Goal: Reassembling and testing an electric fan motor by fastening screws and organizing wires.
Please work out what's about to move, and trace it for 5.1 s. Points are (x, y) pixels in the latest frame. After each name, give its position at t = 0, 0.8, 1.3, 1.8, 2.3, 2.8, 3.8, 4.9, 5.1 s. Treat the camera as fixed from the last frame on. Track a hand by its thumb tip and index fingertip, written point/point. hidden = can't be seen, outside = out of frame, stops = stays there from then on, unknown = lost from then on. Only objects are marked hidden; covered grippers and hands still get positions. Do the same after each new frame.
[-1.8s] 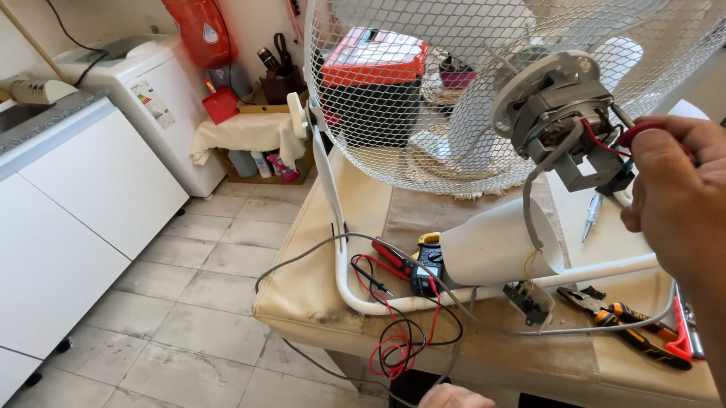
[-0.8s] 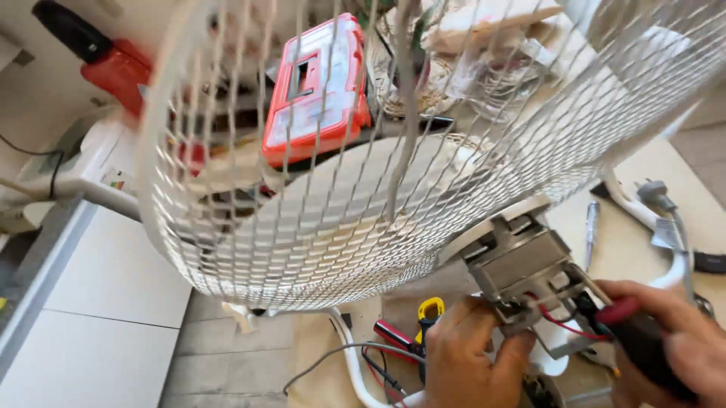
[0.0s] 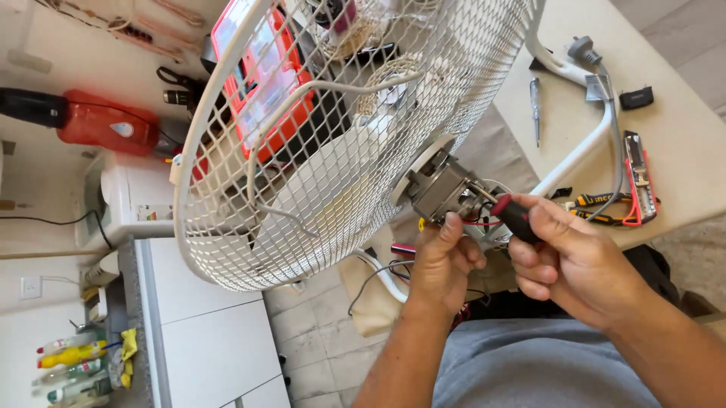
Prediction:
white electric fan with exposed motor: (369, 159) (384, 144) (387, 143) (390, 139) (383, 138) (387, 139) (380, 140) stops
stubby black and red screwdriver: (510, 215) (516, 213) (515, 212) (512, 211) (509, 212) (508, 210) (497, 204) (491, 198) (488, 197)
left hand: (454, 214)/(469, 215) (465, 210)/(481, 223) (468, 212)/(478, 234) (469, 210)/(482, 221) (452, 199)/(443, 198) (463, 201)/(465, 191) (457, 202)/(464, 210) (441, 185)/(461, 197) (444, 186)/(463, 195)
right hand: (537, 214)/(508, 207) (523, 217)/(501, 199) (516, 224)/(509, 196) (523, 213)/(495, 198) (519, 199)/(487, 196) (518, 194)/(487, 200) (498, 211)/(495, 195) (500, 194)/(488, 193) (499, 197)/(489, 191)

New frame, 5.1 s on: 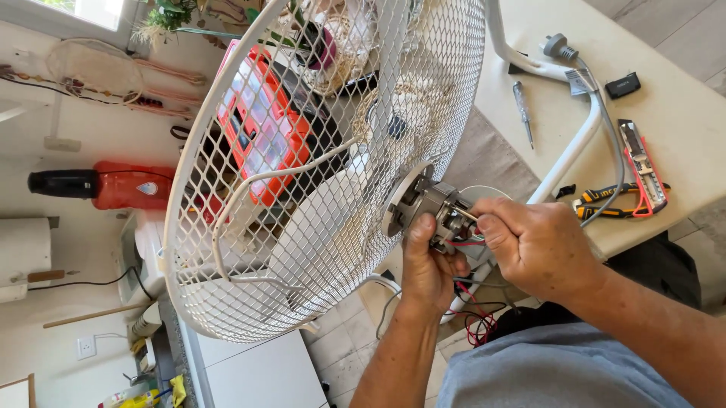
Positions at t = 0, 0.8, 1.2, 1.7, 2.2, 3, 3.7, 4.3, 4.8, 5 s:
white electric fan with exposed motor: (357, 179) (356, 178) (357, 180) (357, 177) (359, 175) (354, 161) (338, 137) (338, 136) (331, 145) (331, 163)
stubby black and red screwdriver: (474, 220) (474, 220) (474, 221) (476, 219) (479, 219) (512, 213) (525, 229) (511, 213) (472, 209) (478, 240)
left hand: (429, 216)/(453, 219) (427, 217)/(435, 220) (427, 216)/(435, 219) (426, 217)/(439, 220) (424, 219)/(441, 225) (414, 215)/(454, 220) (369, 191)/(428, 202) (364, 185)/(417, 196) (378, 193)/(430, 196) (398, 204)/(441, 203)
right hand: (485, 220)/(476, 213) (485, 211)/(470, 214) (480, 220)/(476, 213) (485, 205)/(470, 212) (483, 218)/(478, 213) (520, 216)/(504, 207) (524, 238)/(509, 213) (507, 222)/(491, 198) (463, 223)/(463, 184) (468, 250)/(467, 208)

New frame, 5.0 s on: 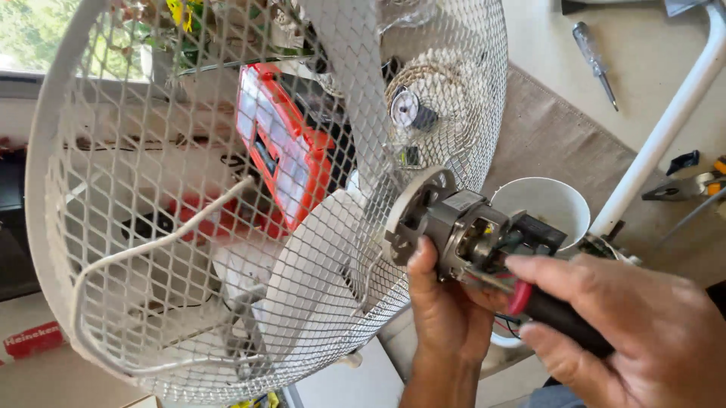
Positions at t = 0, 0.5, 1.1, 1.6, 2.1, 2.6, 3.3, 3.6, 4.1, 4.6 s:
white electric fan with exposed motor: (335, 204) (335, 242) (317, 264) (321, 266) (324, 269) (319, 270) (308, 283) (314, 281) (318, 288) (322, 284)
stubby black and red screwdriver: (542, 308) (559, 343) (541, 338) (522, 337) (523, 352) (515, 359) (537, 347) (537, 346) (519, 343) (512, 347)
left hand: (426, 241)/(485, 226) (451, 258)/(509, 247) (435, 260)/(506, 248) (443, 258)/(500, 262) (451, 257)/(496, 260) (451, 264)/(493, 242) (453, 267)/(488, 224) (451, 269)/(500, 225) (452, 274)/(509, 237) (450, 272)/(511, 239)
right hand: (528, 323)/(517, 257) (553, 363)/(569, 310) (547, 347)/(560, 315) (568, 328)/(549, 324) (575, 358)/(535, 332) (567, 360)/(526, 358) (571, 317)/(546, 360) (564, 314)/(562, 364) (552, 323)/(555, 367) (538, 327)/(566, 374)

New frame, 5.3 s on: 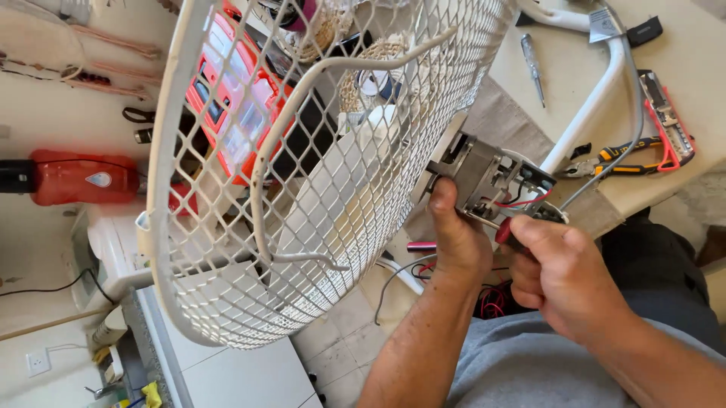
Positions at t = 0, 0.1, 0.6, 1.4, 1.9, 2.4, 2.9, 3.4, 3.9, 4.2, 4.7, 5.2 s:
white electric fan with exposed motor: (369, 164) (365, 159) (354, 159) (369, 173) (369, 173) (369, 173) (369, 173) (369, 173) (365, 158) (358, 153) (354, 154) (349, 153)
stubby black and red screwdriver: (506, 231) (507, 229) (524, 233) (568, 107) (562, 83) stops
long red and black screwdriver: (422, 246) (422, 246) (422, 246) hidden hidden (424, 253) (387, 302) (569, 308) (574, 275) (566, 269) (564, 267) (561, 265)
left hand: (446, 183)/(472, 157) (443, 183)/(470, 157) (448, 183)/(463, 155) (423, 295)/(424, 280) (408, 244)/(410, 238) (406, 258)/(409, 247) (374, 331)/(372, 329) (567, 342)/(547, 314) (436, 197)/(448, 171) (438, 187)/(447, 160) (439, 185)/(445, 153) (438, 179)/(453, 143)
right hand: (517, 219)/(543, 253) (523, 218)/(542, 246) (551, 240)/(522, 243) (566, 115)/(572, 95) (584, 137)/(592, 116) (608, 208)/(611, 195) (542, 291)/(556, 303) (568, 337)/(564, 315) (601, 301)/(570, 278) (594, 292)/(570, 275) (592, 288)/(564, 277) (589, 288)/(554, 277)

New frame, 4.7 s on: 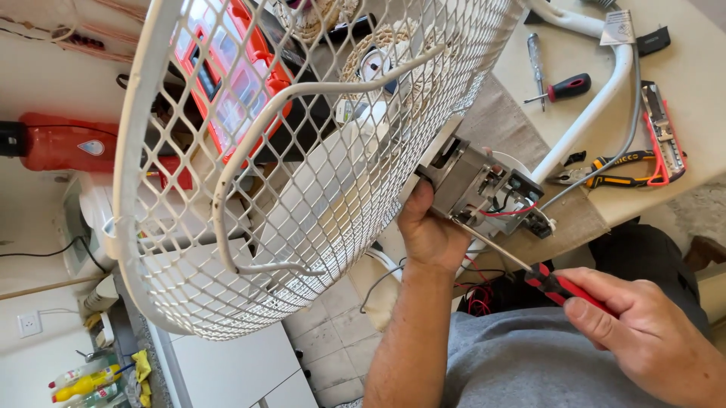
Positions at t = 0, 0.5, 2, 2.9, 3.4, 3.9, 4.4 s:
white electric fan with exposed motor: (346, 156) (340, 156) (337, 156) (335, 158) (330, 158) (335, 162) (331, 169)
long red and black screwdriver: (547, 279) (543, 278) (540, 278) (544, 276) (536, 281) (538, 280) (534, 287)
left hand: (431, 189)/(440, 156) (430, 184)/(449, 147) (427, 186)/(454, 144) (431, 187)/(446, 152) (427, 191)/(460, 145) (423, 194)/(461, 148) (423, 195)/(472, 154)
right hand: (571, 302)/(546, 288) (568, 302)/(536, 287) (564, 302)/(532, 293) (572, 291)/(543, 300) (557, 287)/(522, 312) (554, 288)/(528, 309) (553, 289)/(526, 317)

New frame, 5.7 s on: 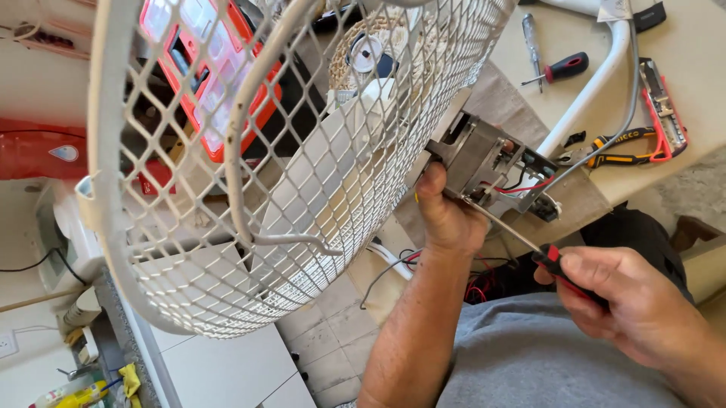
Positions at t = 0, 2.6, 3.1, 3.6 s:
white electric fan with exposed motor: (346, 142) hidden hidden (365, 157)
white plastic motor cover: (509, 152) (509, 152) (509, 152) (485, 163)
left hand: (439, 171)/(460, 130) (506, 237)/(497, 233) (490, 186)/(492, 188) (496, 205)/(504, 196)

